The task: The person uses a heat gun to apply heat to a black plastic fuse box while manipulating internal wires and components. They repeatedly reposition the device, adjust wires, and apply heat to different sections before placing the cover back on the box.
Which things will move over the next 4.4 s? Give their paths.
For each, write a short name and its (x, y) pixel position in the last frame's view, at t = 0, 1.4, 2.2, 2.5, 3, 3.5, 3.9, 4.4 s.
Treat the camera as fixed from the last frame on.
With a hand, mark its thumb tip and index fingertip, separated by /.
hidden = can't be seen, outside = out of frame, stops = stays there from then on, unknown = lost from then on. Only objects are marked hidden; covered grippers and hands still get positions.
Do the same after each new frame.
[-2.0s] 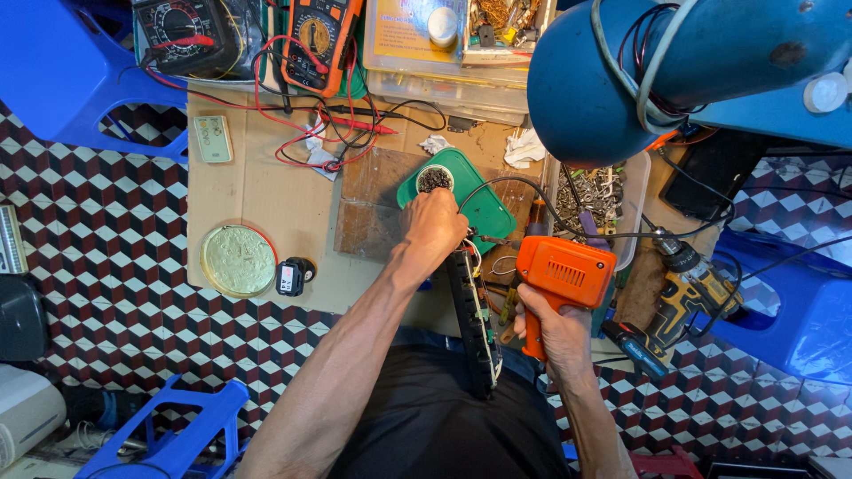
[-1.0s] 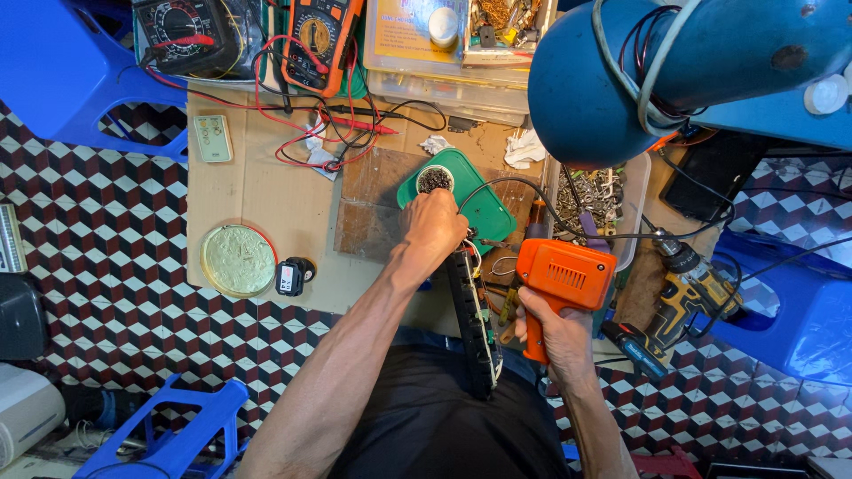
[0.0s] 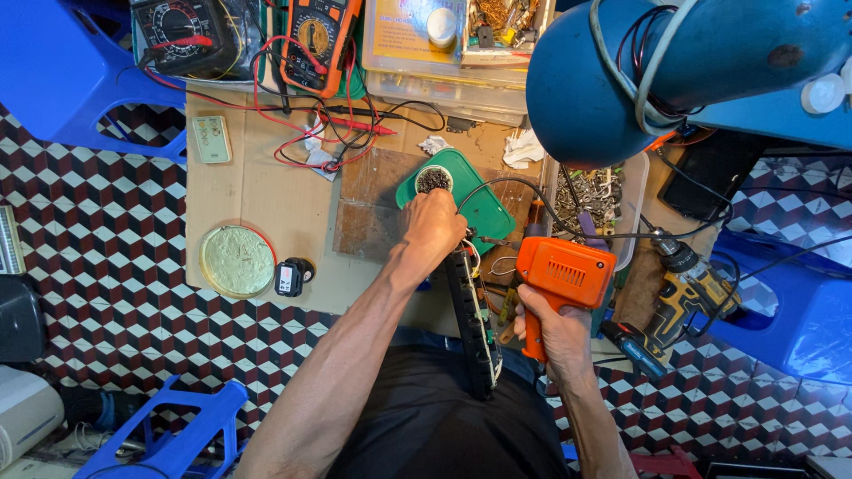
orange soldering gun: (562, 278) (568, 272) (571, 270) (571, 270) (570, 270) (582, 274) (592, 277) (614, 286)
left hand: (449, 221)/(443, 229) (454, 216)/(450, 216) stops
right hand: (525, 291)/(525, 285) (531, 288)/(531, 281) (533, 285)/(532, 281) (533, 285)/(532, 281) (534, 285)/(532, 279) (544, 287)/(541, 280) (552, 289)/(550, 281) (572, 293)/(567, 290)

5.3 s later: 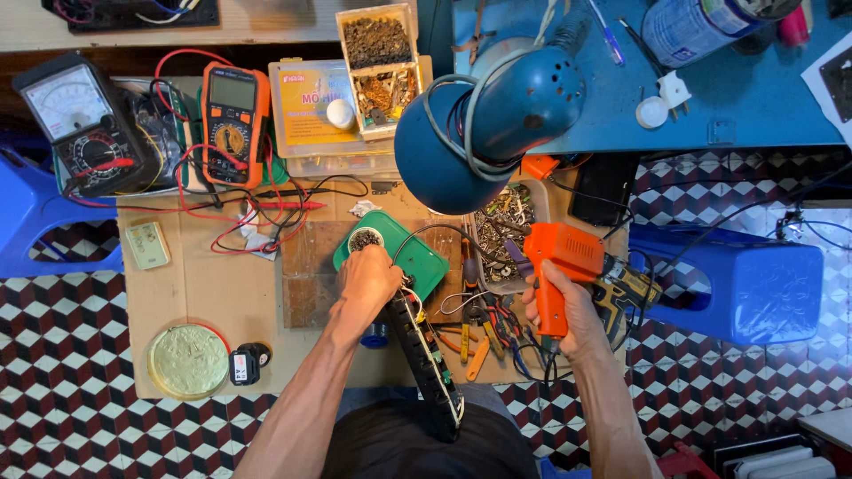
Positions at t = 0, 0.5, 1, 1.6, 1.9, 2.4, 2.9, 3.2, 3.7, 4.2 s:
orange soldering gun: (559, 259) (578, 323) (578, 326) (505, 224) stops
black plastic fuse box with wires and cord: (421, 357) (420, 349) (419, 347) (424, 348) (424, 346) (428, 351) (430, 353) (429, 350) (422, 344) (411, 329)
left hand: (389, 271)/(382, 281) (390, 267)/(382, 275) (388, 267)/(379, 278) (390, 267)/(380, 280) (392, 268)/(381, 282) (391, 268)/(385, 279) (398, 270)/(391, 271) (403, 269)/(402, 268) (402, 265)/(402, 262) (403, 258)/(401, 251)
right hand: (548, 266)/(532, 278) (579, 328)/(554, 339) (573, 328)/(549, 343) (502, 220)/(485, 234) (511, 241)/(493, 250) (506, 292)/(510, 282) (452, 324)/(436, 333) (463, 330)/(447, 328) (452, 327)/(446, 320) (442, 317)/(436, 309)

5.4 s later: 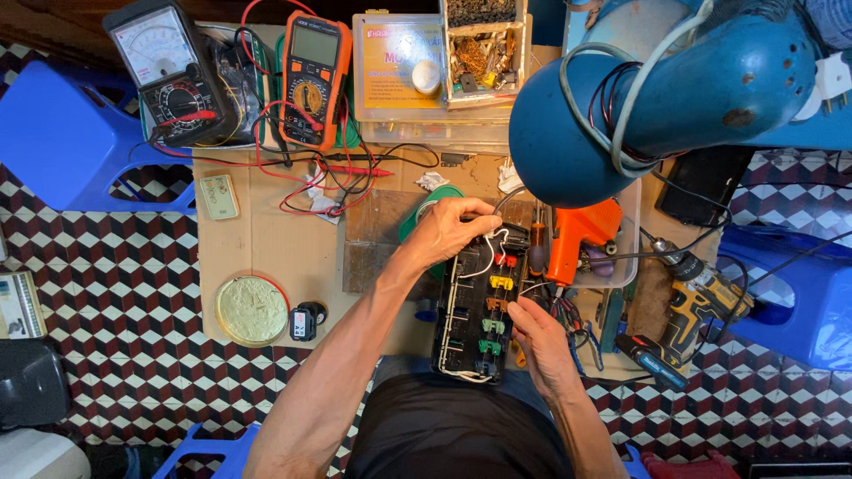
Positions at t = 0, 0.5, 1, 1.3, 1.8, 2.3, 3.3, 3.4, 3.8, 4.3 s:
black plastic fuse box with wires and cord: (481, 302) (486, 311) (487, 317) (491, 318) (483, 317) (478, 315) (474, 311) (473, 311) (470, 311) (467, 308)
left hand: (495, 222)/(494, 219) (491, 224)/(494, 222) (492, 228)/(495, 228) (466, 240)/(469, 223) (458, 295)/(466, 267) (452, 291)/(458, 265) (450, 296)/(451, 263) (450, 296)/(450, 264) (457, 284)/(451, 261) (463, 287)/(449, 262)
right hand: (513, 306)/(500, 299) (519, 312)/(501, 305) (517, 320)/(500, 312) (522, 323)/(503, 313) (519, 316)/(499, 311) (515, 315)/(496, 311) (505, 318)/(488, 312) (505, 318)/(488, 311) (497, 318)/(482, 316) (489, 317)/(475, 324)

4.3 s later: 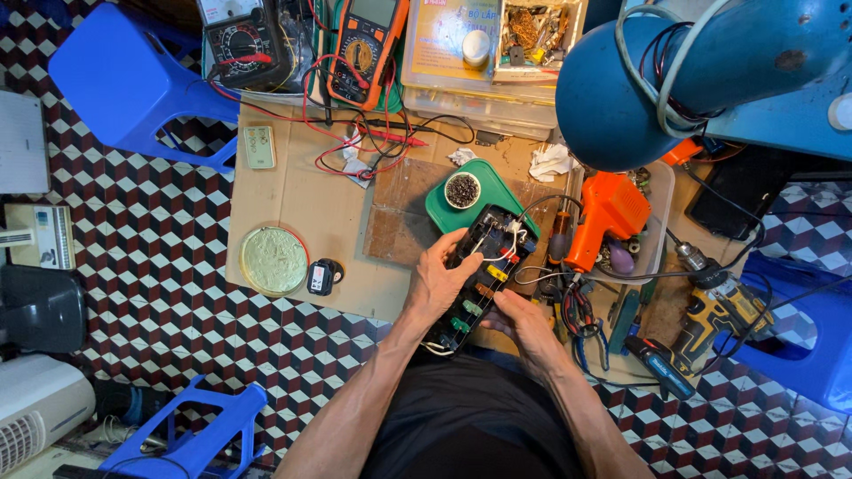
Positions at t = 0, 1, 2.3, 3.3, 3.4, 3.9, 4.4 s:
orange soldering gun: (608, 210) (608, 210) (608, 210) (632, 211) (638, 213) (697, 358) (667, 408)
black plastic fuse box with wires and cord: (478, 281) (479, 281) (474, 282) (476, 261) (475, 261) (466, 264) (457, 273)
left hand: (478, 256)/(467, 232) (481, 247)/(469, 236) (486, 257)/(453, 227) (502, 286)/(467, 208) (502, 287)/(469, 209) (496, 283)/(467, 206) (488, 291)/(461, 213)
right hand: (499, 294)/(483, 300) (498, 293)/(485, 302) (494, 295)/(482, 303) (608, 238)/(590, 241) (618, 235)/(597, 238) (683, 391)/(645, 395) (646, 428)/(626, 441)

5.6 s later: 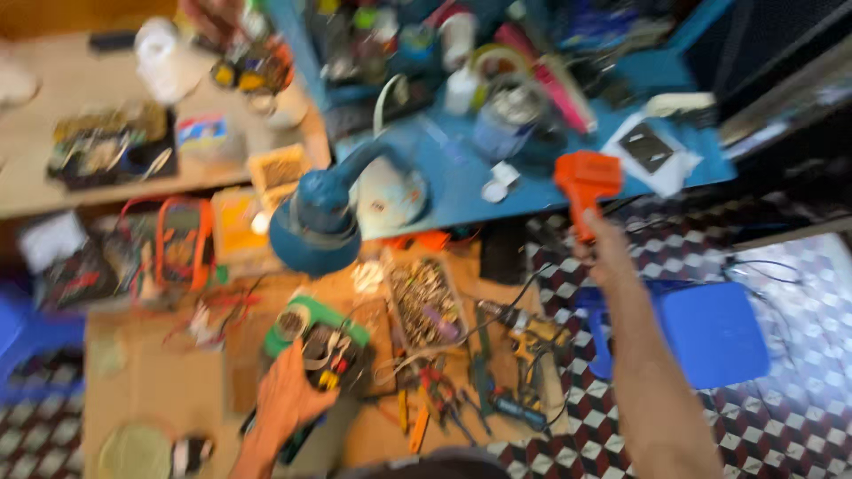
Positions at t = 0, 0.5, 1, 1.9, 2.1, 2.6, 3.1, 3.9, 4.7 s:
orange soldering gun: (586, 182) (504, 227) (504, 227) (504, 227) (504, 227) (504, 227) (504, 227) (504, 227) hidden
black plastic fuse box with wires and cord: (309, 386) (312, 395) (294, 430) (268, 412) (269, 403) (281, 399) (289, 398) stops
green-lidded plastic container: (311, 333) (311, 333) (295, 342) (299, 383) stops
small white cup of screws: (290, 323) (290, 323) (286, 327) (337, 315) (347, 322) stops
left hand: (337, 392)/(299, 335) (345, 409)/(298, 354) (332, 439)/(295, 376) (292, 443)/(290, 365) (295, 431)/(292, 357) (332, 394)/(329, 387) (333, 395)/(334, 386) (353, 417)/(339, 386) (353, 421)/(338, 384)
right hand: (593, 210)/(583, 217) (391, 335)/(390, 329) (277, 351)/(266, 308) (316, 328)/(316, 295) (335, 323)/(331, 301) (377, 366)/(373, 357) (380, 374)/(387, 379) (374, 373)/(378, 370) (361, 390)/(372, 381)

